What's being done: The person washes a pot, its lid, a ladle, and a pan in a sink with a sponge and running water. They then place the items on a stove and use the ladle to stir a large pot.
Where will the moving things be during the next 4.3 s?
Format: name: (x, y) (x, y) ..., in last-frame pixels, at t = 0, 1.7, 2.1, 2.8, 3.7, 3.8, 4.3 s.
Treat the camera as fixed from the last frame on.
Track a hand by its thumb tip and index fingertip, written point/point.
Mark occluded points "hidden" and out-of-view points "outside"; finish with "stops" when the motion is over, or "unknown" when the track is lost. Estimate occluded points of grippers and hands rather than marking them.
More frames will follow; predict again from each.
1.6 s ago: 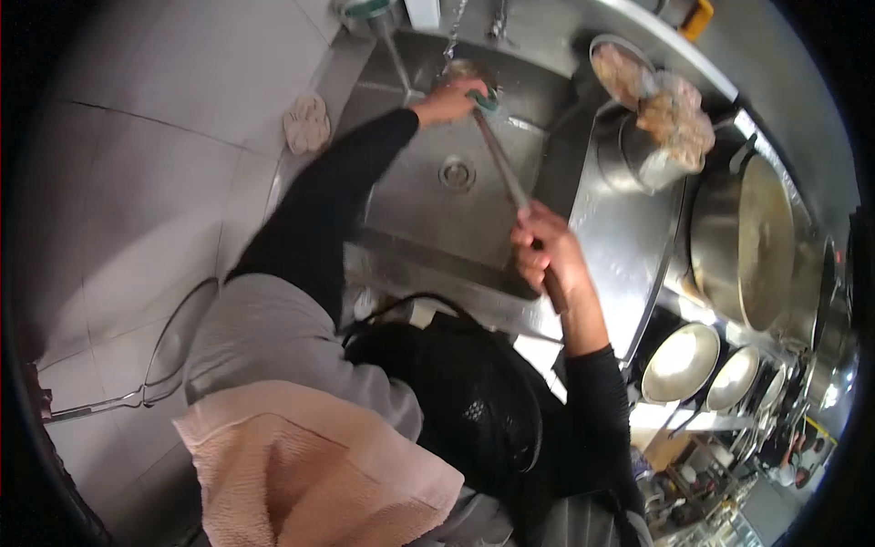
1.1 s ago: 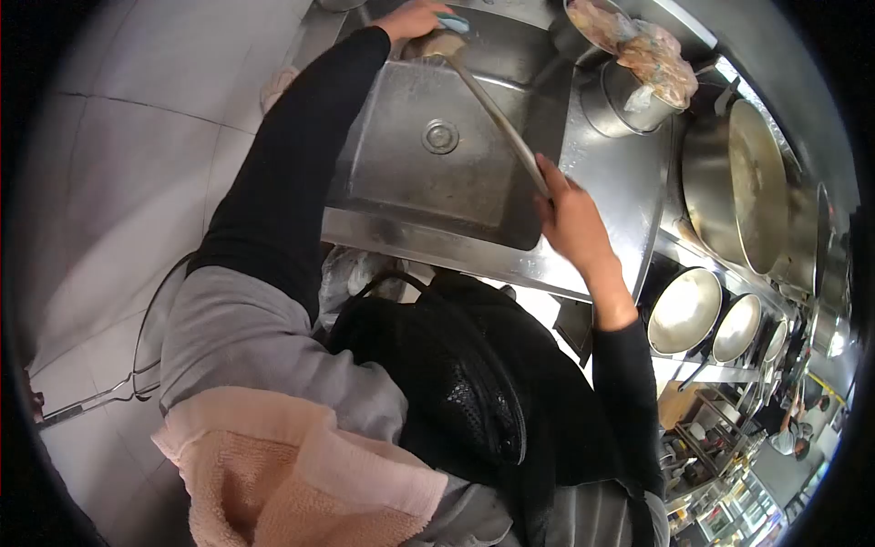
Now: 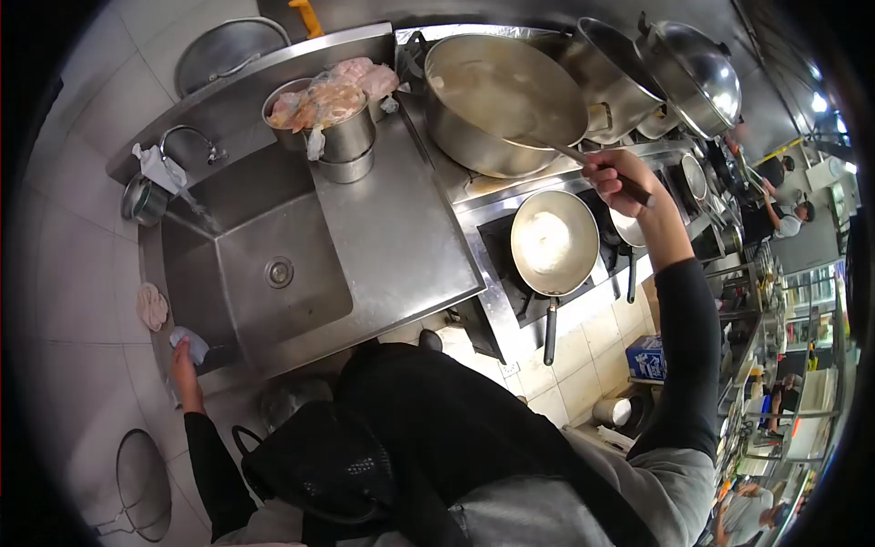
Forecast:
long-handled metal ladle: (571, 153) hidden (342, 135) (556, 137) (553, 146) (509, 164) (240, 298)
blue and green sponge: (190, 345) hidden (151, 224) (223, 243) (204, 291) (192, 292) (162, 349)

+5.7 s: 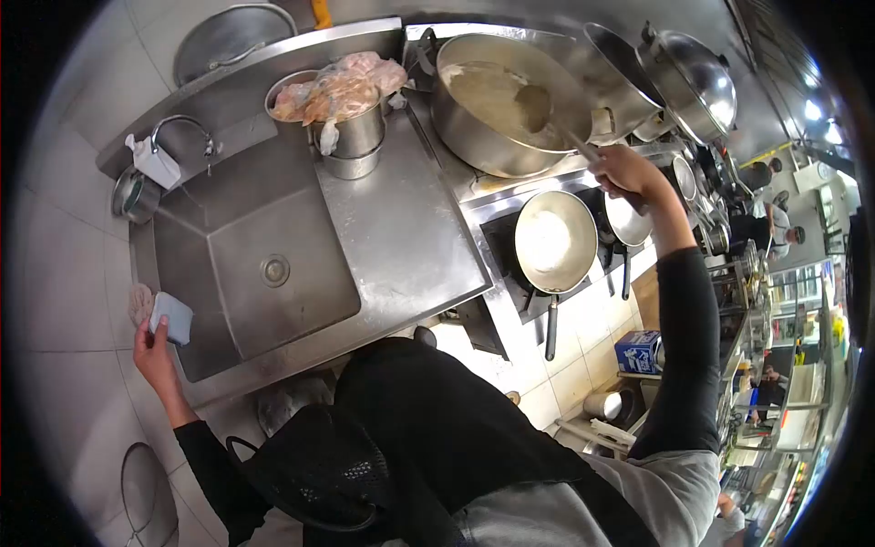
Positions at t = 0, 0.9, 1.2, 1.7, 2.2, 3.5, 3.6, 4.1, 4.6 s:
long-handled metal ladle: (578, 144) (590, 159) (501, 223) (355, 298) (449, 182) (582, 155) (568, 171) (367, 307) (276, 270)
blue and green sponge: (171, 317) (186, 306) (186, 314) (178, 350) (167, 352) (189, 308) (191, 308) (182, 336) (166, 358)
left hand: (159, 315)/(152, 310) (174, 300)/(166, 299) (178, 310)/(167, 310) (168, 344)/(162, 344) (156, 349)/(151, 348) (178, 304)/(169, 301) (181, 304)/(172, 302) (172, 332)/(165, 331) (156, 356)/(150, 355)
right hand: (592, 165)/(598, 172) (661, 184)/(637, 184) (613, 270)/(580, 247) (407, 308)/(376, 313) (451, 236)/(452, 191) (661, 192)/(625, 187) (657, 217)/(620, 205) (433, 318)/(402, 321) (310, 307)/(309, 296)

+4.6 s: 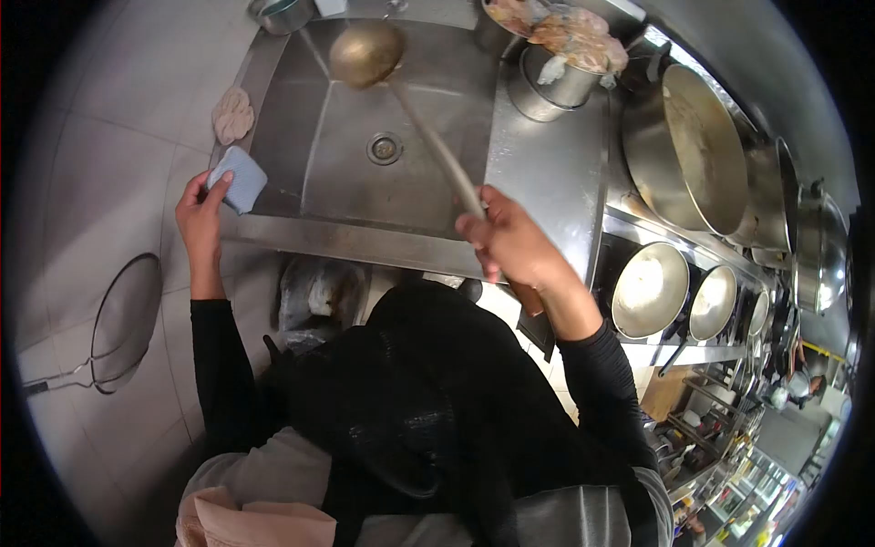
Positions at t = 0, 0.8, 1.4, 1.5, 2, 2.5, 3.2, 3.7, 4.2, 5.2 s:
long-handled metal ladle: (446, 160) (731, 246) (759, 279) (755, 276) (564, 246) (404, 219) (715, 210) (735, 240) (751, 255) (530, 260)
blue and green sponge: (238, 179) (297, 116) (300, 132) (302, 130) (269, 158) (238, 177) (254, 137) (288, 116) (293, 122) (278, 175)
left hand: (228, 171)/(220, 167) (281, 106)/(269, 99) (290, 120)/(277, 114) (291, 119)/(275, 113) (263, 152)/(250, 144) (227, 183)/(220, 181) (241, 143)/(230, 143) (273, 115)/(267, 117) (278, 118)/(271, 117) (268, 169)/(259, 165)
right hand: (463, 221)/(461, 208) (734, 270)/(733, 281) (776, 325)/(762, 310) (777, 341)/(761, 318) (628, 324)/(607, 290) (449, 253)/(436, 234) (690, 258)/(699, 236) (731, 265)/(730, 267) (766, 294)/(754, 282) (575, 336)/(566, 296)

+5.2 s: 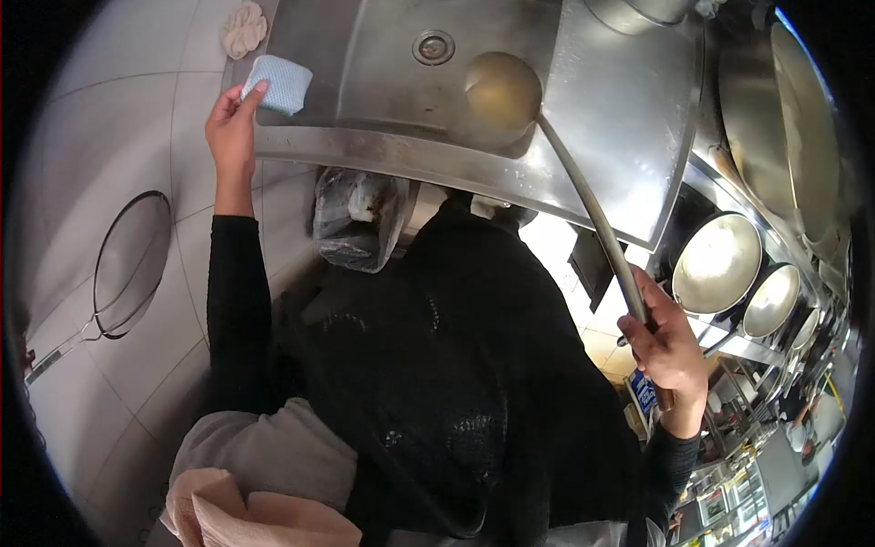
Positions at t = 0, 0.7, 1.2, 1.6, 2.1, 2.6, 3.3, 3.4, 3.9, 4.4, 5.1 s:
long-handled metal ladle: (591, 204) (831, 308) (823, 265) (839, 289) (718, 232) (526, 128) (833, 273) (823, 257) (835, 293) (784, 277) (531, 69)
blue and green sponge: (278, 85) (252, 75) (271, 31) (271, 35) (289, 55) (266, 87) (280, 24) (282, 19) (291, 32) (350, 14) (278, 83)
left hand: (262, 81)/(255, 78) (238, 78)/(229, 78) (248, 29)/(244, 25) (247, 37)/(245, 33) (271, 52)/(260, 49) (254, 88)/(245, 85) (256, 24)/(244, 24) (256, 17)/(245, 17) (267, 29)/(257, 26) (343, 7)/outside (269, 84)/(258, 78)
right hand: (627, 319)/(628, 263) (805, 328)/(819, 311) (823, 291)/(819, 300) (831, 364)/(827, 353) (749, 394)/(741, 327) (587, 241)/(586, 185) (824, 309)/(820, 315) (825, 288)/(820, 296) (832, 359)/(827, 338) (771, 440)/(776, 384) (590, 142)/(542, 105)

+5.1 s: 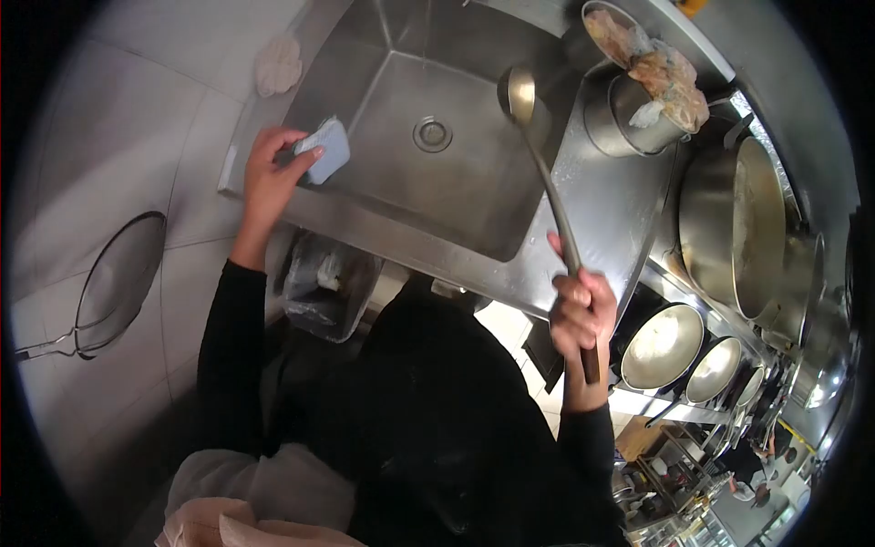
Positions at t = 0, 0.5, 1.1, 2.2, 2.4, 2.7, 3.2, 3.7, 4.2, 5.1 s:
long-handled metal ladle: (555, 205) (612, 206) (759, 351) (672, 356) (570, 300) (496, 169) (548, 160) (529, 203) (552, 230) (422, 21)
blue and green sponge: (324, 149) (282, 142) (340, 97) (329, 101) (304, 112) (268, 152) (239, 177) outside outside outside
left hand: (317, 147)/(305, 135) (268, 140)/(254, 132) (345, 91)/(332, 80) (313, 101)/(298, 89) (286, 117)/(273, 107) (239, 161)/(227, 153) (211, 187)/(200, 183) outside outside (290, 91)/(297, 99)
right hand: (589, 268)/(557, 235) (600, 302)/(623, 265) (752, 361)/(748, 371) (691, 451)/(680, 403) (607, 368)/(588, 332) (464, 128)/(464, 136) (550, 229)/(563, 202) (535, 282)/(542, 261) (541, 301)/(543, 286) (426, 10)/(439, 16)

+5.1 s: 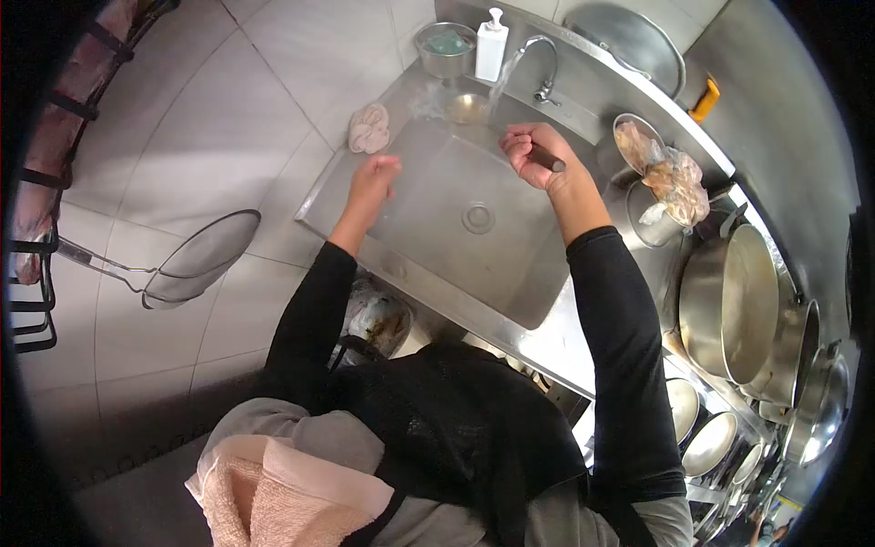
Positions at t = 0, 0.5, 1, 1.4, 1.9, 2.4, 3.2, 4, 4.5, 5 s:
long-handled metal ladle: (506, 133) (517, 147) (538, 192) (531, 200) (545, 216) (560, 289) (571, 297) (581, 205) (538, 273) (573, 323)
curved chrome faucet: (547, 41) (547, 41) (547, 41) hidden hidden hidden (575, 67) (582, 82) (582, 82) hidden
left hand: (396, 158)/(398, 165) (362, 185)/(368, 189) (351, 190)/(355, 203) (363, 193)/(367, 193) (364, 185)/(368, 185) (355, 188)/(358, 187) (581, 58)/(572, 62) (560, 133)/(561, 132) (495, 120)/(494, 125) (548, 92)/(554, 90)
right hand: (509, 124)/(518, 132) (529, 131)/(531, 137) (542, 206)/(538, 209) (544, 222)/(542, 227) (560, 239)/(557, 243) (581, 352)/(585, 322) (569, 362)/(564, 348) (593, 207)/(596, 217) (538, 293)/(534, 298) (558, 383)/(567, 386)

